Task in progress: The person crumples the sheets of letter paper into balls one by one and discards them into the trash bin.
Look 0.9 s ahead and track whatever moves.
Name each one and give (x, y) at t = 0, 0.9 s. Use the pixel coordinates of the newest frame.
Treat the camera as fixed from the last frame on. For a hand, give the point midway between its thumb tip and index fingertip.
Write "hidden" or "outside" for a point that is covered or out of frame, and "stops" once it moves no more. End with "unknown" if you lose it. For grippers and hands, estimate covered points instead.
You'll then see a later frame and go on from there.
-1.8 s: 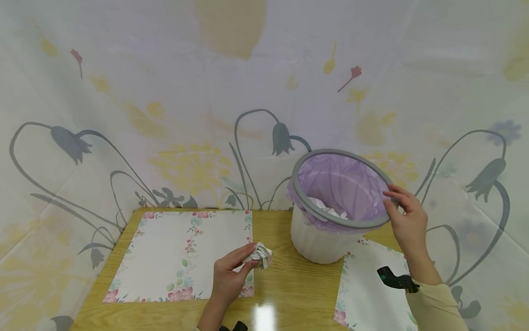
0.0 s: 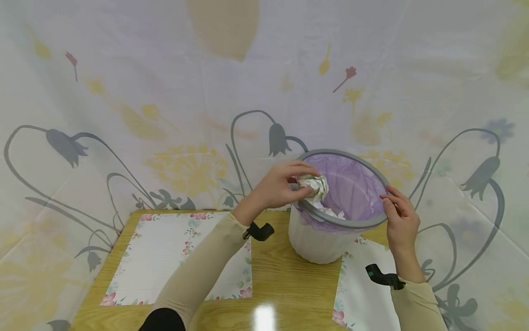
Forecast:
crumpled letter paper ball: (314, 188) (354, 167)
left hand: (318, 183) (358, 160)

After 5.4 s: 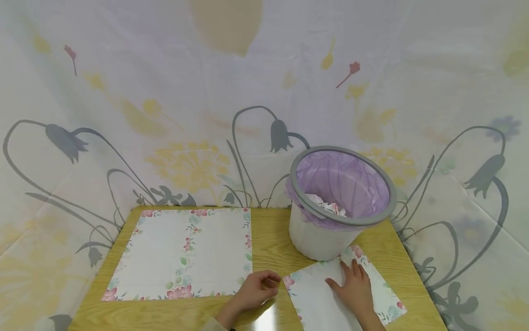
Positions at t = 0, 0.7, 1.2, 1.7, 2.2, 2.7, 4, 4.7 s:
floral letter paper sheet: (341, 297) (314, 298) (305, 297) (300, 296) (297, 297) (296, 297) (270, 278) (276, 260)
left hand: (282, 284) (286, 280) (285, 275) (280, 275) (279, 277) (278, 279) (253, 256) (272, 263)
right hand: (336, 270) (315, 275) (308, 280) (321, 286) (333, 284) (329, 284) (299, 269) (288, 250)

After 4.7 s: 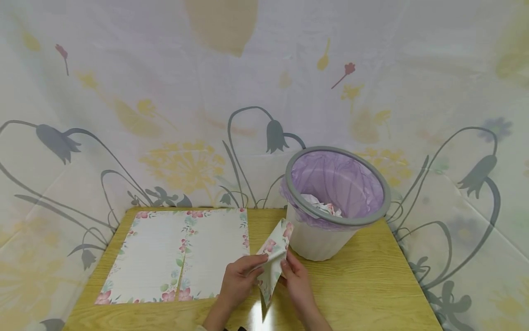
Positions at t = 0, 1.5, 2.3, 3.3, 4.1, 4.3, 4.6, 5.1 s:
floral letter paper sheet: (272, 261) (269, 264) (271, 271) (267, 285) (264, 290) (266, 289) stops
right hand: (284, 251) (279, 259) (278, 270) (276, 267) (280, 280) (277, 279) (274, 273) (274, 273)

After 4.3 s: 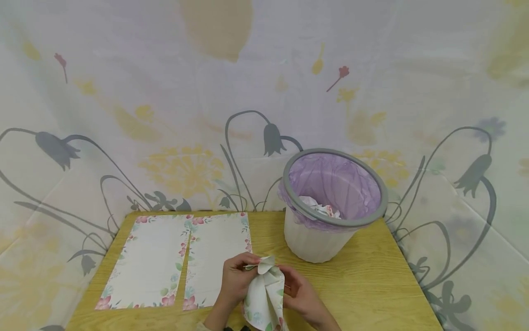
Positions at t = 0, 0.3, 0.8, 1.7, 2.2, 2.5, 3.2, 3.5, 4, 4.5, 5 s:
floral letter paper sheet: (265, 291) (266, 289) (267, 289) (277, 291) (272, 290) (272, 292) (274, 290) (275, 291) (275, 288) (271, 285) (270, 282)
left hand: (265, 264) (268, 264) (271, 264) (287, 280) (275, 273) (280, 275) (284, 280) (281, 278) (278, 268) (269, 272) (268, 274)
right hand: (276, 281) (273, 275) (273, 275) (288, 272) (287, 266) (283, 267) (281, 270) (282, 271) (283, 270) (285, 265) (284, 264)

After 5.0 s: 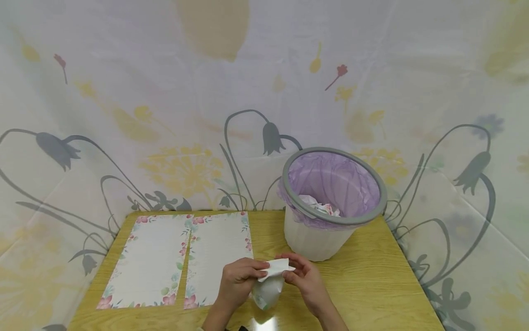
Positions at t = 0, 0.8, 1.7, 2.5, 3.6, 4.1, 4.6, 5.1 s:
floral letter paper sheet: (270, 280) (278, 278) (275, 277) (264, 269) (272, 272) (272, 270) (268, 267) (264, 265)
left hand: (268, 272) (275, 267) (275, 268) (263, 258) (269, 254) (273, 258) (270, 254) (261, 247)

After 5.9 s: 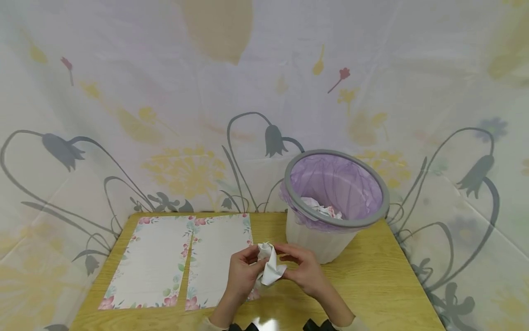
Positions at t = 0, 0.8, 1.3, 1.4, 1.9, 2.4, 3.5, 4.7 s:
floral letter paper sheet: (269, 264) (272, 262) (272, 261) (272, 261) (274, 265) (276, 262) (276, 262) (275, 255)
left hand: (270, 250) (279, 259) (276, 260) (275, 260) (277, 263) (276, 261) (264, 258) (272, 256)
right hand: (275, 257) (280, 258) (278, 260) (277, 259) (275, 264) (277, 263) (288, 257) (287, 254)

